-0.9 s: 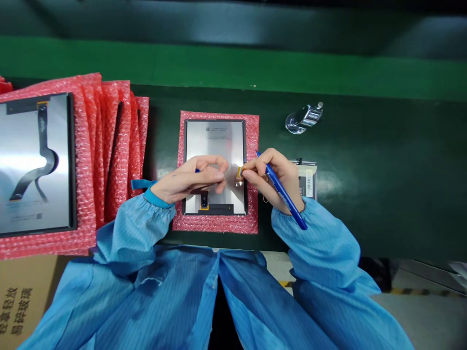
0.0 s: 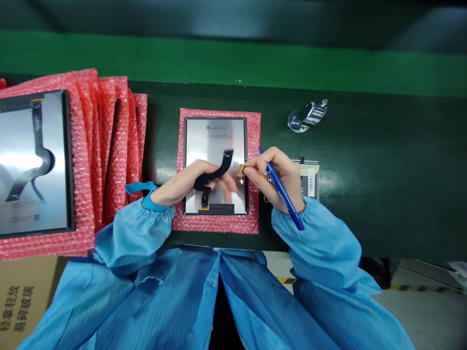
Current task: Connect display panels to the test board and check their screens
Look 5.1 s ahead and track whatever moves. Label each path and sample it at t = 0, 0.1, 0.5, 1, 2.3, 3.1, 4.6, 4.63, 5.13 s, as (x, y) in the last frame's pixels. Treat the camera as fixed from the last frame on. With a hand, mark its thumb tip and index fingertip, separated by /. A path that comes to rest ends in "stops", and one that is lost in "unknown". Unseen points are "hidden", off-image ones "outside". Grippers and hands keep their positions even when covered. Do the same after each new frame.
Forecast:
tablet display panel: (215, 165) (216, 165) (216, 166) (216, 166) (215, 166) (215, 171) (206, 160) (206, 157) (211, 143)
blue pen: (282, 191) (282, 191) (280, 191) (279, 192) (273, 197) (276, 242) (343, 303) (337, 270) (316, 185)
orange test ribbon cable: (242, 170) (242, 170) (242, 170) (242, 170) (237, 178) (258, 175) stops
left hand: (224, 167)/(234, 192) (223, 170)/(226, 204) (233, 171)/(225, 181) (229, 166)/(225, 176) (231, 178)/(230, 188) (186, 198)/(191, 199) (145, 134)/(146, 122) (145, 130)/(148, 117) (160, 127)/(184, 127)
right hand: (243, 169)/(261, 176) (244, 169)/(261, 175) (241, 170)/(258, 175) (241, 172)/(257, 176) (233, 180)/(251, 181) (264, 197)/(252, 189) (307, 228)/(276, 196) (315, 208)/(290, 185) (309, 164)/(300, 161)

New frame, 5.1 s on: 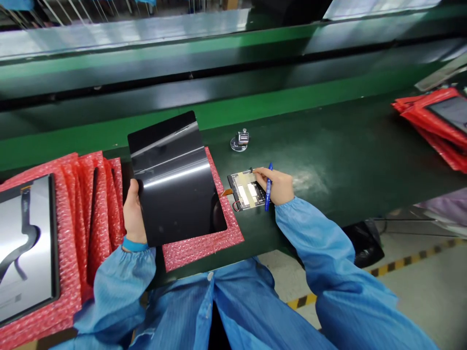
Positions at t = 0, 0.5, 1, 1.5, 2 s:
tablet display panel: (176, 179) (183, 180) (193, 184) stops
blue pen: (269, 187) (250, 176) (232, 181) (237, 183) (250, 145)
left hand: (132, 179)/(152, 173) (144, 179)/(159, 170) (160, 185)/(172, 182) (156, 185)/(166, 182) (157, 185)/(168, 181)
right hand: (257, 173)/(251, 173) (227, 159)/(226, 142) (203, 168)/(208, 151) (208, 169)/(210, 150) (212, 127)/(228, 140)

